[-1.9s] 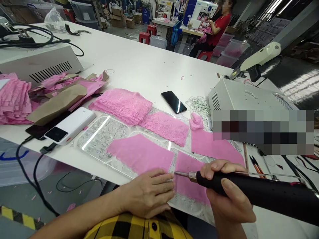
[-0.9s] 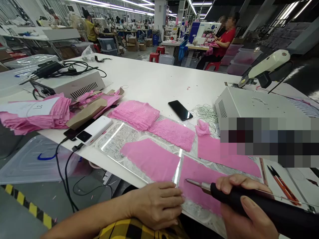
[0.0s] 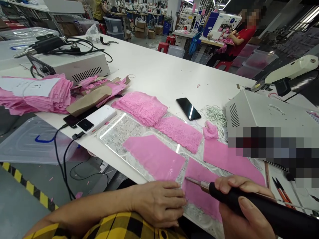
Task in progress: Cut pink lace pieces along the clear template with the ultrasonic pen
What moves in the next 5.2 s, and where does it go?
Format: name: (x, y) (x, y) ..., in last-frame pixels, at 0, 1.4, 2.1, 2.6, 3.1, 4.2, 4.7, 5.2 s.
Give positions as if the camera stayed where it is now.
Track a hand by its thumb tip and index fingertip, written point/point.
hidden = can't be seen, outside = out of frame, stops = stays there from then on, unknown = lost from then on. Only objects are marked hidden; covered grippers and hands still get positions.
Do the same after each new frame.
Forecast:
black ultrasonic pen with metal tip: (254, 204) outside outside hidden hidden outside outside hidden
pink layered lace panel: (203, 190) (203, 190) (203, 190) (203, 190) (203, 190) (203, 190) (204, 181) (167, 160)
left hand: (180, 228)/(182, 212) outside outside/(252, 237) outside outside outside (261, 213)/(260, 211) (147, 137)/(142, 139)
right hand: (240, 196)/(244, 192) outside unknown

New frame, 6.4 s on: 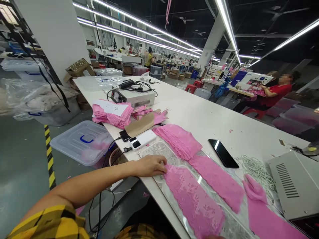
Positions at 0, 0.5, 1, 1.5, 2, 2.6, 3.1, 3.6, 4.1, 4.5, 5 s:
pink layered lace panel: (189, 201) (208, 165) (180, 142) hidden hidden hidden hidden hidden hidden hidden hidden
pink layered lace panel: (194, 199) (209, 162) (181, 138) (180, 134) stops
sheer pink lace piece: (219, 181) (219, 181) (219, 181) (217, 173) (217, 175) (215, 177) (191, 193) stops
left hand: (164, 175)/(165, 176) (184, 129)/(184, 132) (168, 126)/(169, 123) (195, 167)/(194, 168) (201, 165)/(200, 163) (185, 166)/(185, 170) (174, 168)/(173, 170) (190, 160)/(186, 162) (192, 161)/(188, 162) (197, 167)/(195, 165) (206, 163)/(208, 164)

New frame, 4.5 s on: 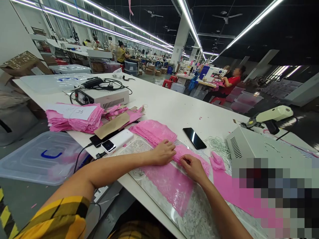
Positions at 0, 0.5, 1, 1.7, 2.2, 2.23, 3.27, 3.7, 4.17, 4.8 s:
sheer pink lace piece: (191, 156) (193, 159) (206, 162) outside (238, 231) stops
plain pink fabric piece: (235, 193) (235, 193) (235, 193) (235, 193) (235, 193) (235, 193) (243, 191) (246, 192) (239, 189) (228, 225)
left hand: (173, 157)/(172, 155) (180, 151)/(182, 151) (203, 166)/(197, 161) (203, 229)/(204, 226) (219, 188)/(218, 189) (219, 188)/(218, 189) (228, 194)/(223, 187) (227, 193)/(223, 187) (227, 180)/(225, 184) (208, 225)/(202, 224)
right hand: (181, 159)/(181, 164) (179, 154)/(179, 150) (217, 156)/(219, 154) outside (288, 223)/(282, 220) (287, 223)/(280, 219) (233, 194)/(228, 194) (237, 193)/(232, 196) (259, 208)/(253, 204) outside

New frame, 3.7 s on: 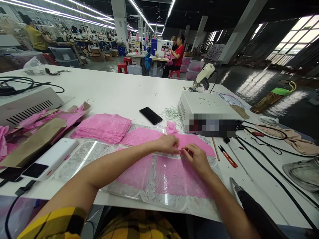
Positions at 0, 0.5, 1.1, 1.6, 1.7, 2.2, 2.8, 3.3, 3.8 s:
plain pink fabric piece: (193, 143) (189, 143) (184, 175) stops
left hand: (179, 152)/(176, 149) (175, 143)/(175, 147) (165, 187)/(161, 189) (163, 188)/(161, 191) (162, 187)/(162, 191) (160, 187)/(159, 192) (158, 188)/(158, 194) stops
right hand: (184, 149)/(182, 152) (198, 151)/(196, 150) (209, 193)/(202, 186) stops

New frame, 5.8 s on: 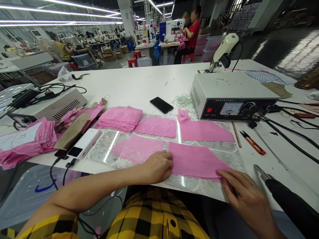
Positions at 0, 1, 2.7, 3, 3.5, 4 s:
plain pink fabric piece: (195, 161) (195, 162) (201, 166) stops
plain pink fabric piece: (205, 131) (205, 131) (136, 152) (147, 152) (139, 151) (139, 153)
right hand: (223, 179)/(216, 170) (227, 182)/(219, 170) (136, 145)/(131, 143) (164, 153)/(167, 154) (152, 150)/(156, 148) (155, 154)/(155, 152)

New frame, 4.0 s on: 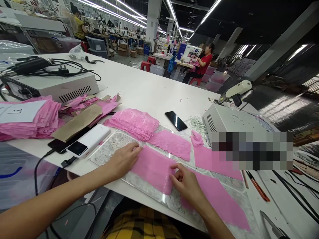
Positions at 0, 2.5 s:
plain pink fabric piece: (154, 169) (172, 158)
left hand: (138, 154)/(143, 151) (227, 215)/(237, 210)

